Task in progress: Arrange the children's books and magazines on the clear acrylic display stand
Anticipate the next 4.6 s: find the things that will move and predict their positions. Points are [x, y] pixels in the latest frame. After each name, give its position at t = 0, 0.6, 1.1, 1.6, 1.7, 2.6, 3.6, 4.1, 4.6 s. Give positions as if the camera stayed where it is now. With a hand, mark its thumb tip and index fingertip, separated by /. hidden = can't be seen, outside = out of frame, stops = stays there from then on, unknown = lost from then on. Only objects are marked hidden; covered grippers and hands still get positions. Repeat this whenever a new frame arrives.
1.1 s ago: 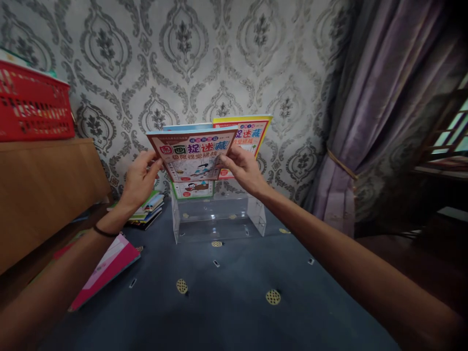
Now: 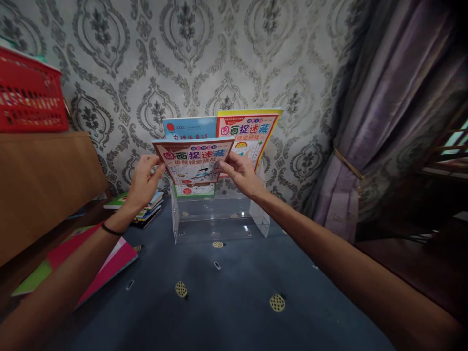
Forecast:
brown-bordered picture puzzle book: [195, 164] [193, 165] [195, 172] stops
left hand: [164, 164]/[167, 162] [167, 163]/[170, 165] [171, 170]/[169, 167] [170, 170]/[170, 177] [170, 170]/[170, 177] [171, 169]/[172, 173] [172, 176]/[173, 176] stops
right hand: [218, 163]/[213, 162] [214, 160]/[213, 163] [215, 168]/[214, 171] [216, 175]/[217, 178] [217, 178]/[216, 180] [216, 178]/[214, 181] [217, 182]/[214, 183] [218, 184]/[214, 183] [215, 181]/[215, 183]

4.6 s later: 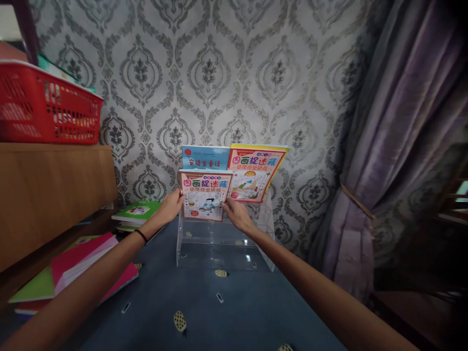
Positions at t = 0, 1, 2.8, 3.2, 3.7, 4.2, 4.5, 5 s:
pink picture puzzle book: [91, 270] [91, 270] [106, 292] [148, 343] [171, 337] [172, 335] [172, 338] [176, 335]
left hand: [183, 196]/[184, 197] [176, 200]/[178, 198] [120, 265]/[125, 254] [175, 327]/[181, 301] [171, 315]/[179, 290] [172, 309]/[177, 289] [184, 314]/[189, 293] [167, 303]/[172, 284]
right hand: [223, 204]/[222, 206] [225, 206]/[221, 203] [137, 280]/[147, 286] [182, 312]/[191, 313] [184, 310]/[180, 292] [184, 322]/[191, 287] [192, 320]/[196, 290] [193, 321]/[196, 290]

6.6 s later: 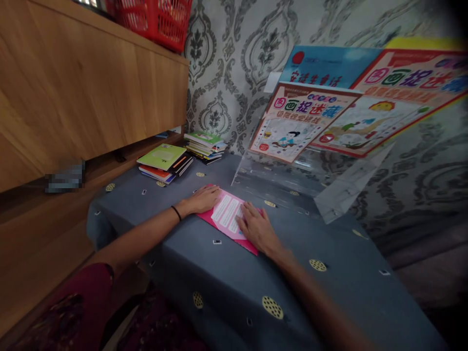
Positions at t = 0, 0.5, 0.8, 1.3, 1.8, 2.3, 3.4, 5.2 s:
left hand: [219, 199]/[221, 194] [220, 199]/[222, 193] [221, 198]/[224, 193] [240, 212]/[245, 206] [227, 214]/[231, 207] [219, 211]/[225, 205] [220, 217]/[224, 207] [164, 142]/[159, 140]
right hand: [236, 216]/[238, 205] [218, 221]/[222, 206] [226, 225]/[230, 209] [227, 227]/[230, 208] [227, 227]/[231, 209] [228, 226]/[231, 209] [242, 215]/[244, 203] [240, 216]/[244, 204]

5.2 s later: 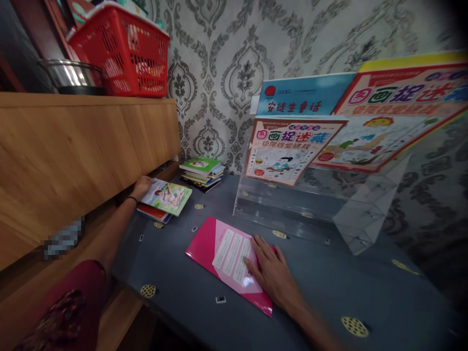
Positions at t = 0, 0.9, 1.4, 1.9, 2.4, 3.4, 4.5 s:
left hand: [159, 180]/[155, 177] [170, 198]/[175, 189] [198, 224]/[201, 209] [230, 249]/[238, 239] [230, 248]/[241, 238] [206, 231]/[214, 225] [213, 247]/[221, 243]
right hand: [244, 257]/[248, 239] [244, 256]/[249, 239] [243, 256]/[248, 239] [234, 257]/[237, 237] [240, 265]/[245, 240] [223, 261]/[223, 253] [234, 287]/[236, 271]

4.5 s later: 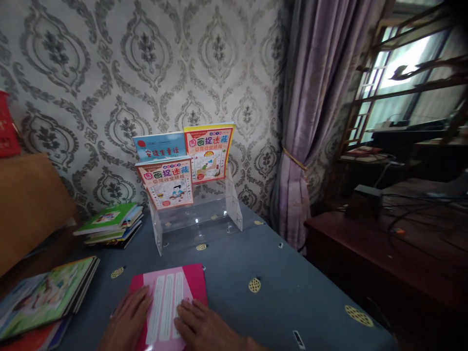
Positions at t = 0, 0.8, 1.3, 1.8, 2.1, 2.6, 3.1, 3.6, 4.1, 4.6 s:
pink picture puzzle book: [165, 310] [159, 303] [155, 315] [154, 326] [165, 341] [164, 335] [165, 337] [165, 332] [166, 332] [162, 335]
left hand: [143, 315]/[152, 300] [151, 350]/[170, 326] [154, 336]/[156, 348] [134, 294]/[139, 304] [136, 312]/[136, 305] [146, 309]/[153, 292] [148, 308]/[154, 291] [170, 284]/[182, 275] [175, 284]/[186, 273] [176, 285]/[185, 269]
right hand: [176, 344]/[174, 321] [183, 343]/[173, 331] [196, 317]/[191, 316] [188, 274]/[187, 256] [180, 274]/[182, 259] [155, 298]/[145, 279] [160, 305]/[163, 274] [193, 283]/[186, 268] [205, 324]/[185, 314] outside

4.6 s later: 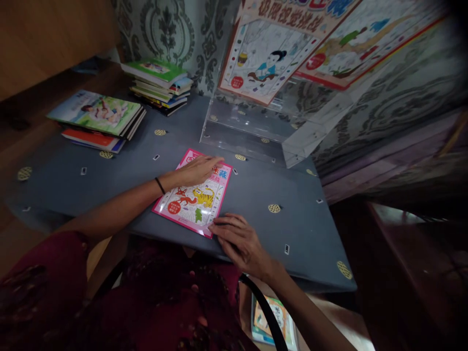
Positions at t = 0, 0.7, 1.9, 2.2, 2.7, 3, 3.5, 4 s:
left hand: [213, 169]/[225, 162] [214, 167]/[223, 158] [212, 165]/[217, 153] [189, 163]/[197, 151] [187, 161]/[194, 151] [186, 161]/[190, 151] [188, 160]/[194, 153] [218, 165]/[235, 165]
right hand: [220, 238]/[202, 226] [157, 237]/[147, 228] [185, 246]/[172, 244] [174, 218]/[168, 198] [204, 182]/[207, 165] [213, 182]/[218, 167] [224, 176]/[227, 163] [240, 170]/[233, 161]

